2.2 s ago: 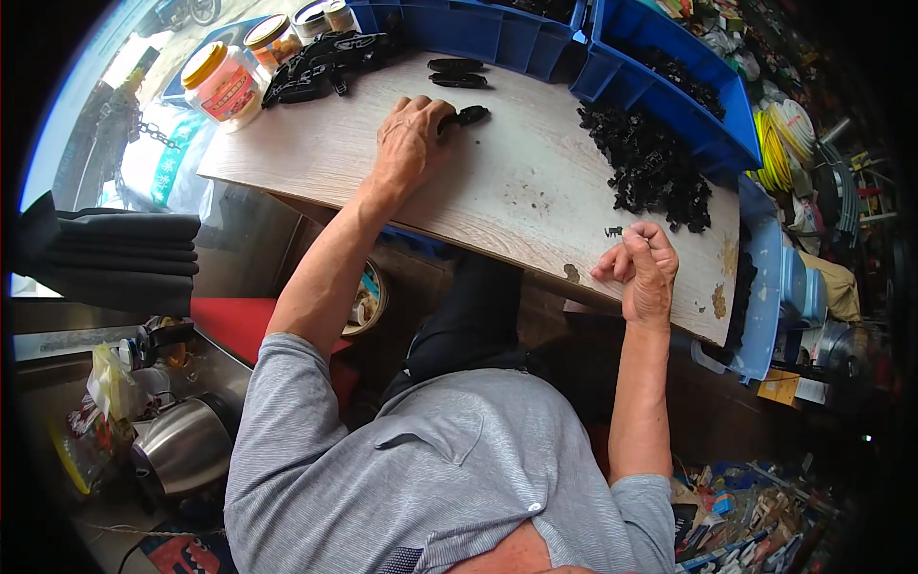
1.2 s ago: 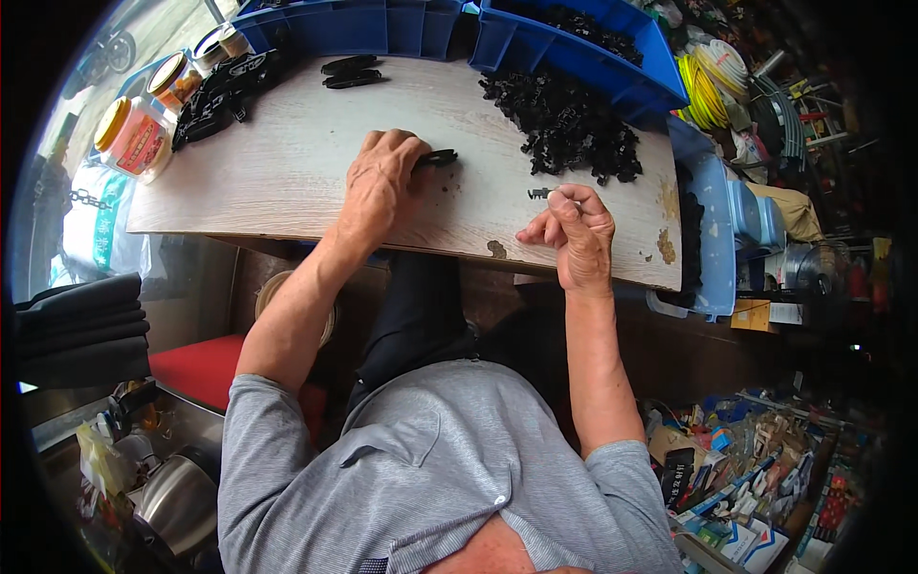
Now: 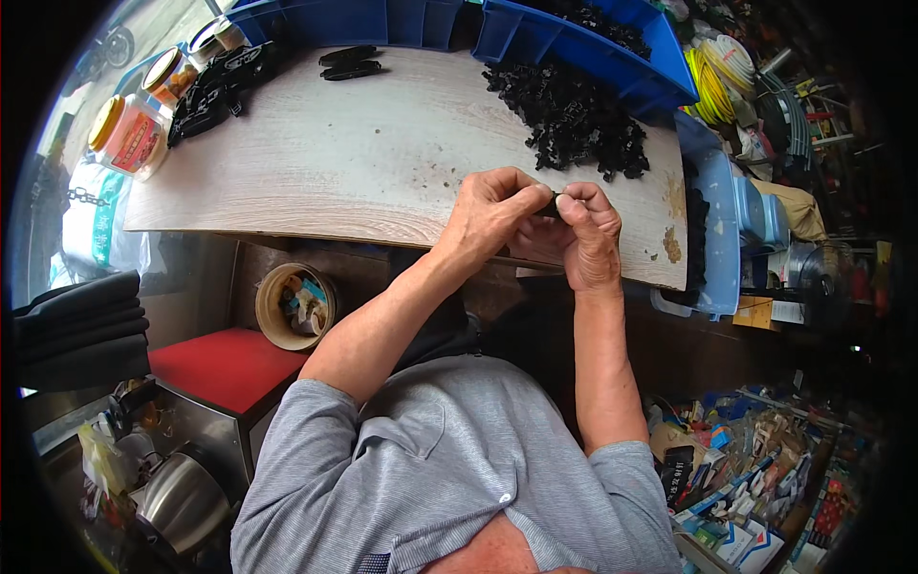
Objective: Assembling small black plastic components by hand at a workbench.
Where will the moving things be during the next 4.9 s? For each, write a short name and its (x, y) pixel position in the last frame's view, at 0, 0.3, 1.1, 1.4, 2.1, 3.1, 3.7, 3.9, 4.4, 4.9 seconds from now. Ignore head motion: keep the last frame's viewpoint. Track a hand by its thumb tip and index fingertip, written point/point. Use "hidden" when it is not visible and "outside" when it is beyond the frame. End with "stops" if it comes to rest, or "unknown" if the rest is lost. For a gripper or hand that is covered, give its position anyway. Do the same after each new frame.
black oblong plastic shell: (351, 70) (351, 70) (351, 70) (351, 70) (351, 70) (375, 71) (447, 164) (522, 192) (533, 194) (539, 198)
small black plastic clip with spring: hidden hidden hidden hidden (525, 170) (545, 186) (550, 180) (553, 181) (548, 190) hidden
left hand: (546, 192)/(544, 201) (533, 189)/(533, 198) (529, 146)/(527, 141) (533, 142)/(528, 133) (521, 158)/(520, 160) (371, 83)/(377, 62) (453, 169)/(448, 149) (527, 205)/(526, 186) (546, 205)/(544, 196) (529, 183)/(533, 190)
right hand: (564, 200)/(564, 193) (553, 198)/(556, 219) (718, 190)/(700, 196) (655, 184)/(644, 193) (567, 177)/(563, 177) (561, 184)/(559, 188) (568, 180)/(563, 182) (570, 188)/(567, 185) (564, 193)/(566, 184) (548, 187)/(544, 204)

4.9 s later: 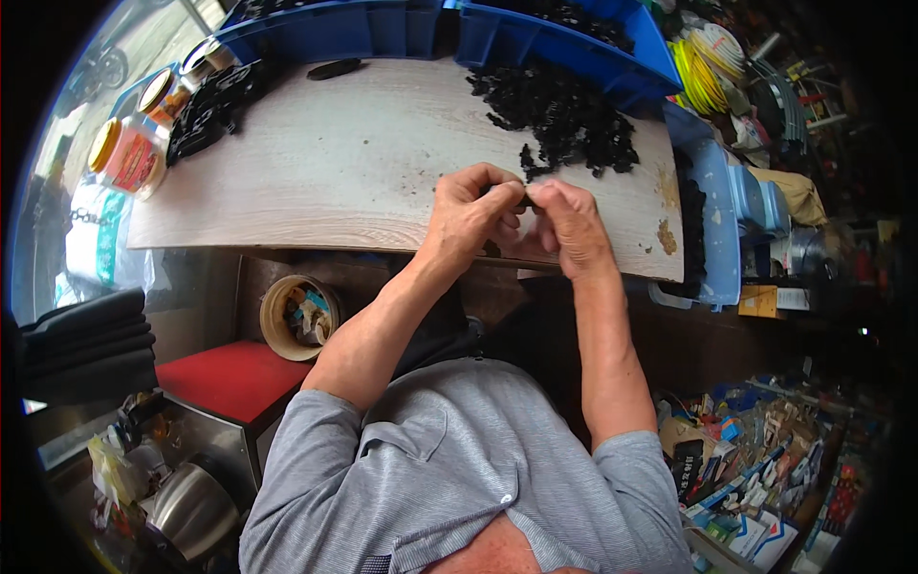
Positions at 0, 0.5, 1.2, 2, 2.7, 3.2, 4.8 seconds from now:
black oblong plastic shell: (525, 198) (564, 207) hidden hidden hidden hidden hidden
black oblong plastic shell: (333, 69) (333, 69) (333, 69) (333, 69) (356, 79) (383, 87) (509, 209)
small black plastic clip with spring: hidden hidden hidden (533, 174) (534, 192) (543, 186) (529, 196)
left hand: (515, 184)/(519, 191) (482, 136)/(480, 116) (488, 140)/(498, 128) (521, 178)/(519, 176) (366, 69)/(360, 59) (380, 98)/(375, 103) (525, 213)/(520, 196)
right hand: (534, 187)/(531, 204) (585, 196)/(594, 220) (600, 170)/(598, 183) (550, 175)/(546, 174) (549, 185)/(551, 189) (558, 180)/(559, 181) (541, 197)/(544, 187)

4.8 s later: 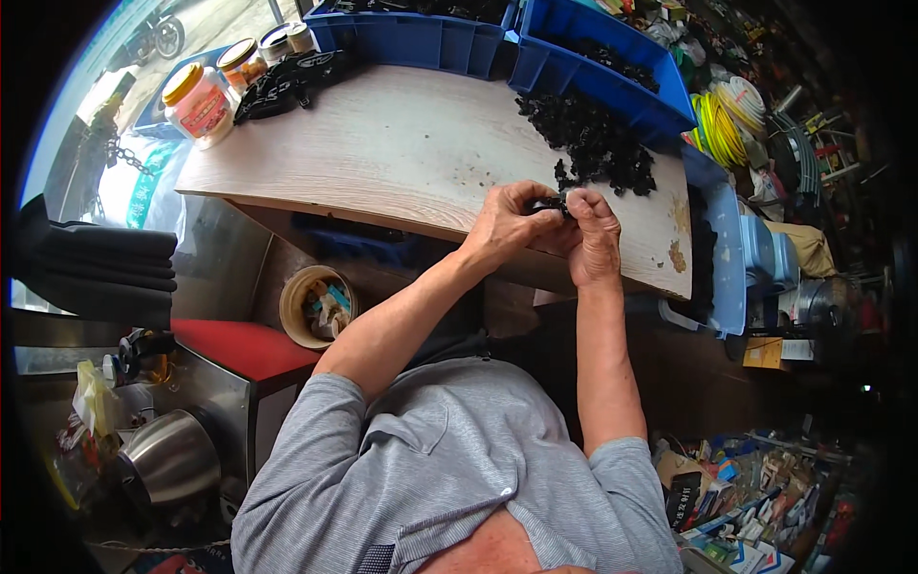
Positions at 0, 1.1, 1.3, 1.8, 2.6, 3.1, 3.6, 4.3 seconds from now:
black oblong plastic shell: (545, 205) (602, 209) (667, 196) hidden hidden hidden hidden hidden
left hand: (558, 213)/(554, 201) (546, 175)/(560, 165) (546, 172)/(556, 167) (539, 173)/(541, 165) (546, 184)/(548, 181) (541, 187)/(546, 182) (300, 96)/(285, 78) (389, 117)/(388, 102)
right hand: (572, 201)/(575, 194) (616, 209)/(612, 232) (685, 203)/(671, 219) (628, 196)/(623, 202) (554, 193)/(558, 184) (551, 196)/(556, 187) (574, 197)/(577, 198) (575, 197)/(577, 197)

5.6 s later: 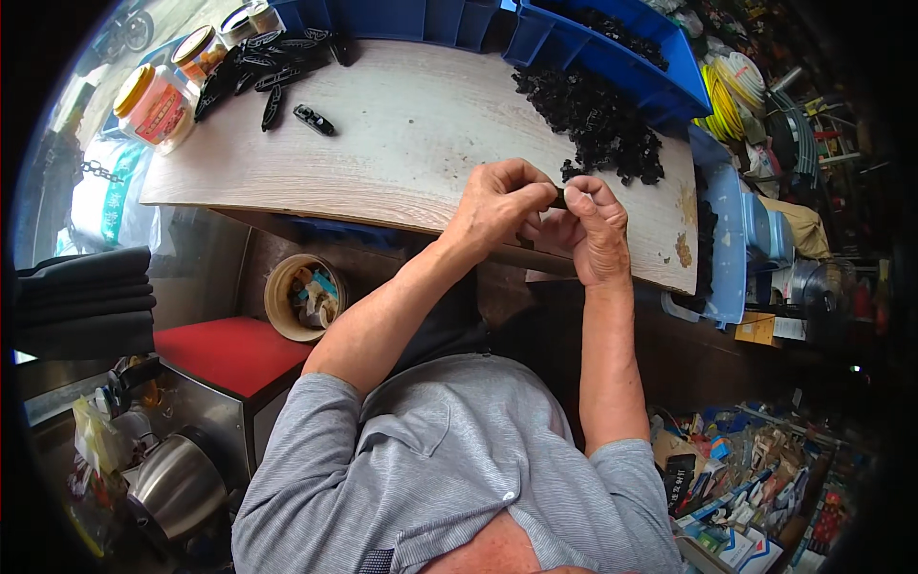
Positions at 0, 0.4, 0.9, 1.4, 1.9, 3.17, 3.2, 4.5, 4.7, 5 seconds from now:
black oblong plastic shell: (554, 199) (552, 203) (702, 198) hidden hidden hidden hidden hidden hidden hidden
black oblong plastic shell: (314, 121) (314, 121) (314, 121) (314, 121) (314, 121) (314, 121) (314, 121) (535, 189) (542, 190) (549, 194)
left hand: (549, 191)/(548, 196) (548, 194)/(549, 199) (560, 170)/(563, 162) (552, 174)/(553, 171) (559, 169)/(557, 166) (556, 153)/(556, 164) (556, 158)/(556, 167) (541, 200)/(542, 184) (553, 203)/(552, 189) (550, 189)/(548, 188)
right hand: (571, 191)/(570, 186) (565, 193)/(569, 219) (716, 210)/(699, 220) (601, 180)/(601, 179) (579, 173)/(579, 173) (581, 167)/(581, 164) (582, 168)/(581, 167) (574, 185)/(576, 178) (573, 185)/(575, 181) (566, 184)/(566, 179)

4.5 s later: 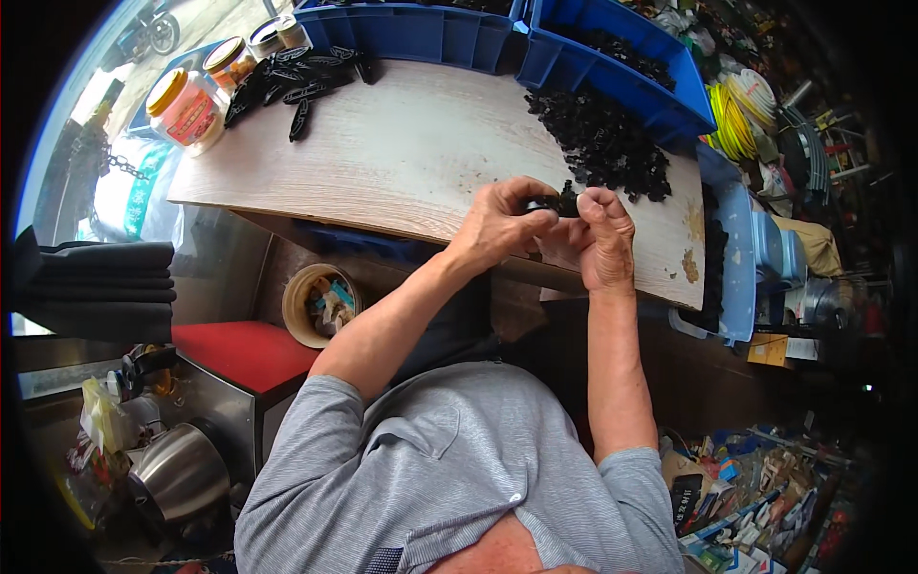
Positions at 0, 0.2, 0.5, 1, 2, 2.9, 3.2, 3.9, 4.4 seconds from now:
black oblong plastic shell: (300, 121) (300, 121) (300, 121) (300, 121) (300, 121) (300, 121) (300, 117) (519, 185) (555, 215)
left hand: (550, 215)/(552, 200) (561, 219)/(561, 206) (559, 205)/(557, 204) (552, 205)/(553, 209) (574, 206)/(573, 208) (528, 190)/(523, 183) (308, 124)/(294, 114) (506, 199)/(507, 181) (565, 223)/(568, 212)
right hand: (582, 201)/(584, 195) (581, 202)/(583, 197) (574, 201)/(575, 196) (571, 205)/(574, 230) (596, 210)/(593, 205) (601, 215)/(598, 214) (605, 210)/(602, 211) (597, 205)/(591, 200) (588, 213)/(588, 206)

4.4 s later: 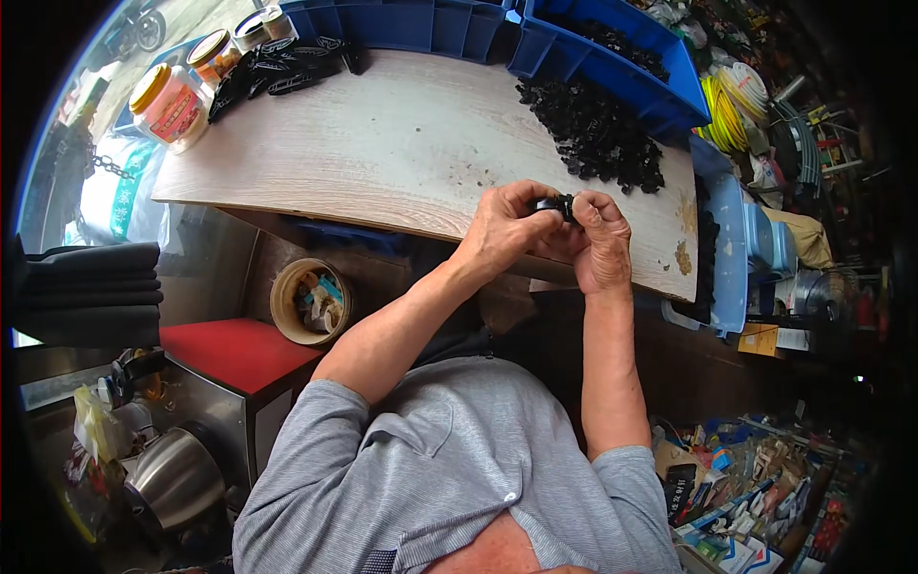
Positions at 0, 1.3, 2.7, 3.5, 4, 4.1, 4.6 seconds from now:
black oblong plastic shell: (549, 207) (662, 214) hidden hidden hidden hidden hidden
black oblong plastic shell: hidden hidden hidden (354, 112) (538, 204) (544, 206) (551, 206)
left hand: (558, 215)/(561, 203) (568, 164)/(571, 154) (367, 102)/(361, 79) (358, 120)/(351, 111) (546, 216)/(545, 196) (551, 219)/(551, 199) (555, 205)/(552, 202)
right hand: (582, 205)/(581, 197) (680, 218)/(668, 236) (586, 193)/(583, 199) (594, 195)/(588, 192) (581, 199)/(578, 196) (580, 200)/(578, 197) (573, 200)/(572, 195)

